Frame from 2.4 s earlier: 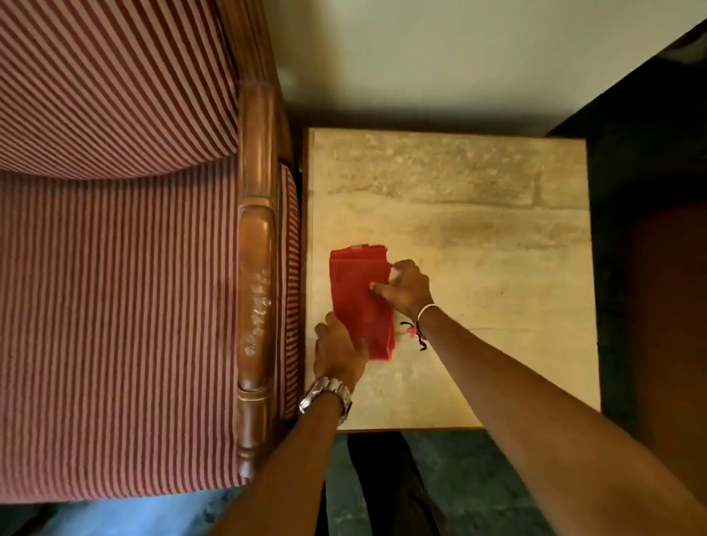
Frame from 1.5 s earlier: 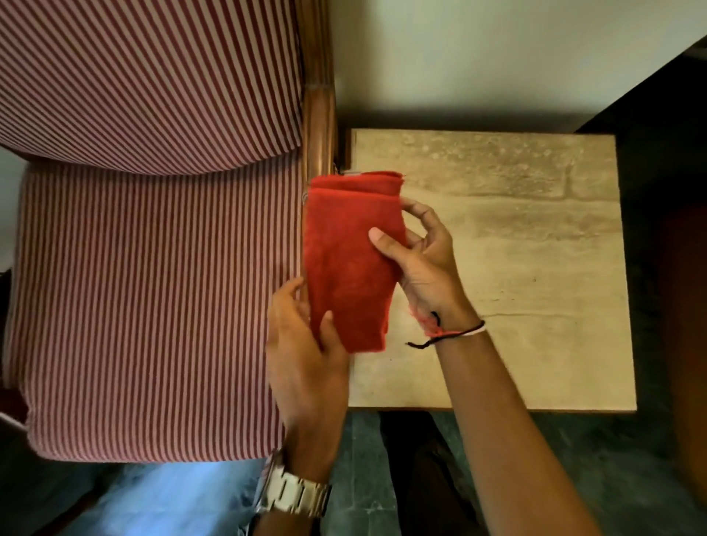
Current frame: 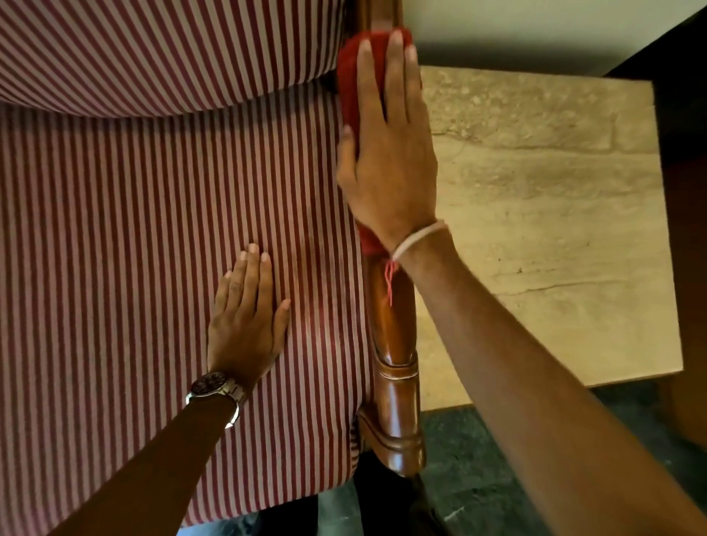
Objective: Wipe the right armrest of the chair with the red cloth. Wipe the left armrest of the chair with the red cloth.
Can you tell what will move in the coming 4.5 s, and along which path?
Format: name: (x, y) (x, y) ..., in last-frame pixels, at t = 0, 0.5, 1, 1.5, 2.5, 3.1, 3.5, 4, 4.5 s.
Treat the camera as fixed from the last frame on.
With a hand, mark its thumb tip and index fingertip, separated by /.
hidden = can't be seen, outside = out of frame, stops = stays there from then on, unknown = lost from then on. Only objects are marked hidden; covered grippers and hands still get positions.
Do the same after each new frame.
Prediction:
folded red cloth: (378, 141) (386, 144) (389, 180) (399, 279) (393, 259) (413, 278) (187, 230) outside outside
left hand: (281, 294)/(258, 255) (284, 299)/(260, 261) (287, 293)/(264, 254) (290, 302)/(267, 262) (281, 293)/(258, 252) (386, 282)/(382, 278) (94, 258)/(114, 252) outside outside
right hand: (360, 120)/(384, 52) (352, 123)/(387, 55) (350, 150)/(390, 83) (358, 248)/(401, 184) (349, 239)/(398, 180) (433, 213)/(439, 205) (220, 140)/(239, 110) outside (13, 348)/(25, 290)

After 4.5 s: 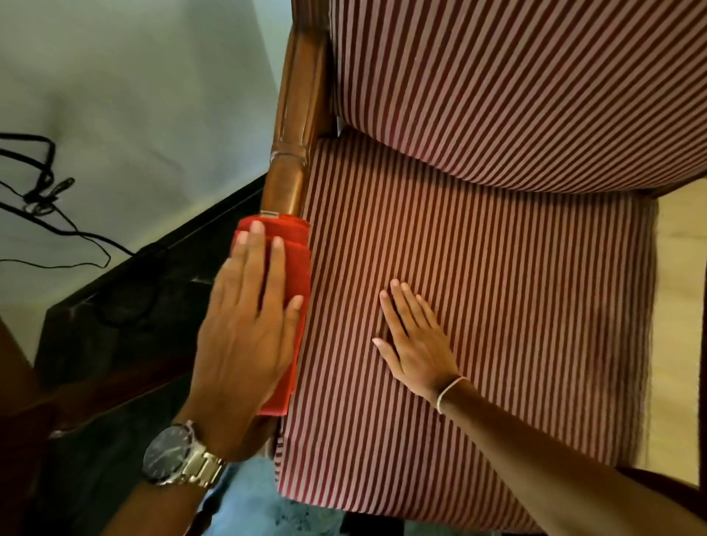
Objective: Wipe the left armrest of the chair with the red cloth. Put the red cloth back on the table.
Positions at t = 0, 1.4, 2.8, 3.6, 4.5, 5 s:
folded red cloth: (265, 315) (277, 249) (303, 116) (284, 246) (634, 297) outside
left hand: (293, 298)/(266, 243) (309, 239)/(294, 182) (323, 106)/(305, 44) (240, 263)/(216, 235) (618, 346)/(577, 299) outside
right hand: (377, 337)/(386, 295) (376, 330)/(386, 289) (372, 332)/(382, 291) (330, 219)/(321, 215) (648, 246)/(647, 226) outside

